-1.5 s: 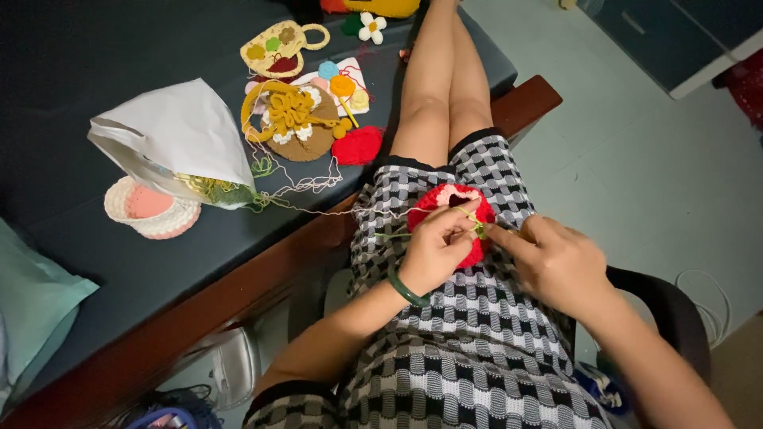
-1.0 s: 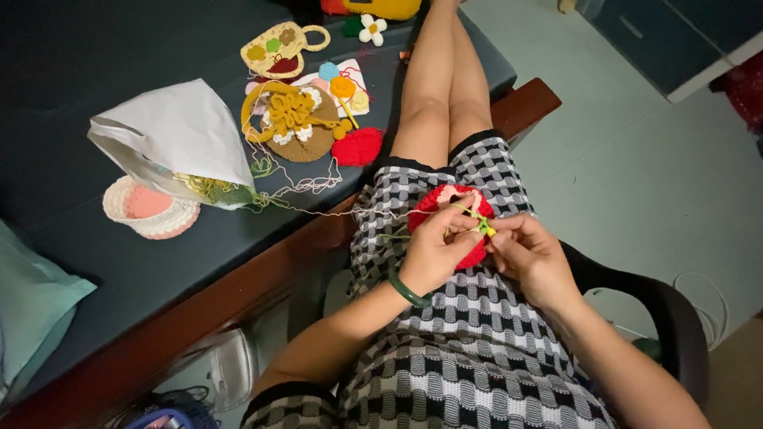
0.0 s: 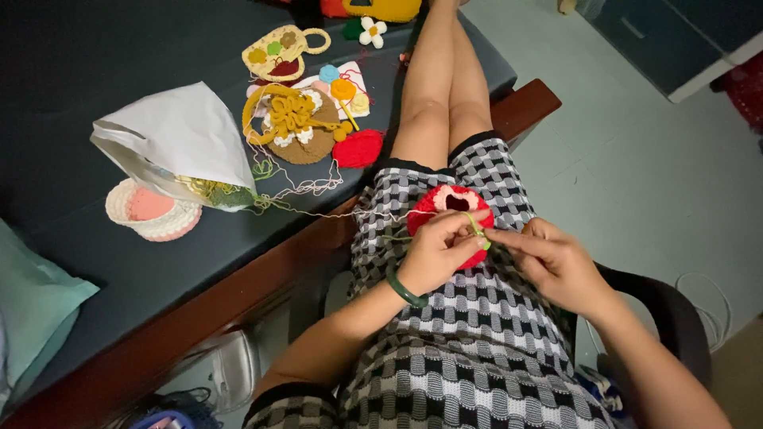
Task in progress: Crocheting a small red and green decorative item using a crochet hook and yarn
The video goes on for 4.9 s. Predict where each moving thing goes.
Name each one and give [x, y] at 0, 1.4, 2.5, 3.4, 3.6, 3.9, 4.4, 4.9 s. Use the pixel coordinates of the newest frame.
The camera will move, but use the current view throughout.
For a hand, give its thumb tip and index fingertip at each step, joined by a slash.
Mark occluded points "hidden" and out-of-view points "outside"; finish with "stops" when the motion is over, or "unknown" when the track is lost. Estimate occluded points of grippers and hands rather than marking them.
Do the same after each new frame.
yellow-handled crochet hook: [494, 237] [494, 237] [511, 238] [491, 233] [495, 230] [501, 234] [517, 247] [499, 242]
left hand: [481, 242]/[484, 214] [477, 238]/[483, 232] [477, 238]/[479, 202] [488, 232]/[487, 223] [474, 237]/[467, 193] [474, 243]/[475, 200] [475, 247]/[491, 211] [476, 241]/[491, 207]
right hand: [519, 253]/[493, 235] [494, 242]/[487, 233] [517, 245]/[507, 232] [497, 238]/[489, 223] [499, 242]/[494, 229] [520, 243]/[506, 235] [524, 251]/[509, 243] [508, 253]/[487, 232]

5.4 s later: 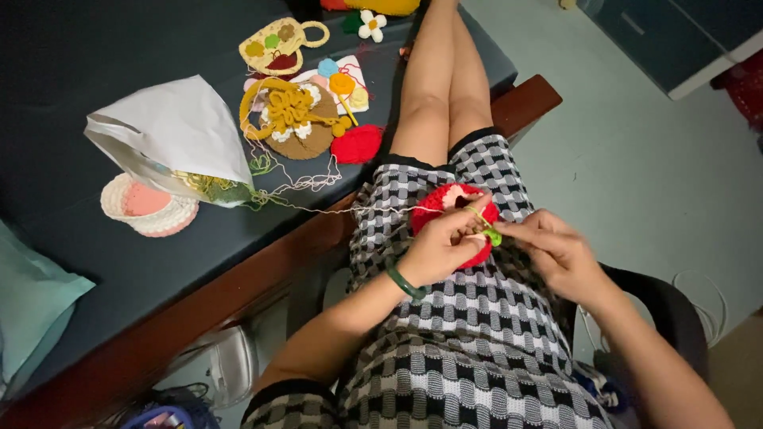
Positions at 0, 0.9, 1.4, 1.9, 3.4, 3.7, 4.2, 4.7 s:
yellow-handled crochet hook: [500, 230] [517, 238] [494, 237] [486, 230] [494, 239] [506, 240] [506, 238] [486, 235]
left hand: [478, 247]/[485, 202] [481, 245]/[484, 247] [483, 247]/[485, 212] [480, 236]/[473, 203] [475, 237]/[483, 218] [474, 241]/[484, 225] [475, 240]/[488, 219] [475, 235]/[483, 212]
right hand: [524, 242]/[501, 226] [541, 253]/[496, 236] [532, 257]/[495, 242] [503, 250]/[487, 240] [537, 260]/[500, 239] [520, 251]/[500, 233] [514, 246]/[497, 228] [493, 240]/[487, 229]

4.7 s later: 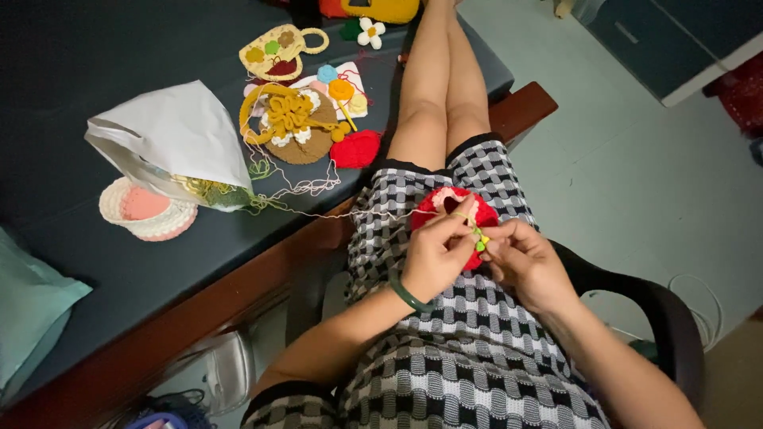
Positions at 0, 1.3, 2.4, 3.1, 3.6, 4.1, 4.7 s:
yellow-handled crochet hook: [485, 240] [498, 243] [496, 239] [511, 249] [507, 238] [512, 235] [492, 213]
left hand: [474, 239]/[482, 216] [478, 249]/[489, 214] [475, 249]/[470, 196] [476, 259]/[488, 210] [479, 252]/[485, 196] [474, 231]/[493, 190] [467, 216]/[459, 161]
right hand: [491, 244]/[485, 233] [512, 252]/[493, 234] [506, 249]/[498, 244] [528, 254]/[518, 254] [514, 246]/[491, 224] [508, 244]/[495, 216] [497, 221]/[498, 210]

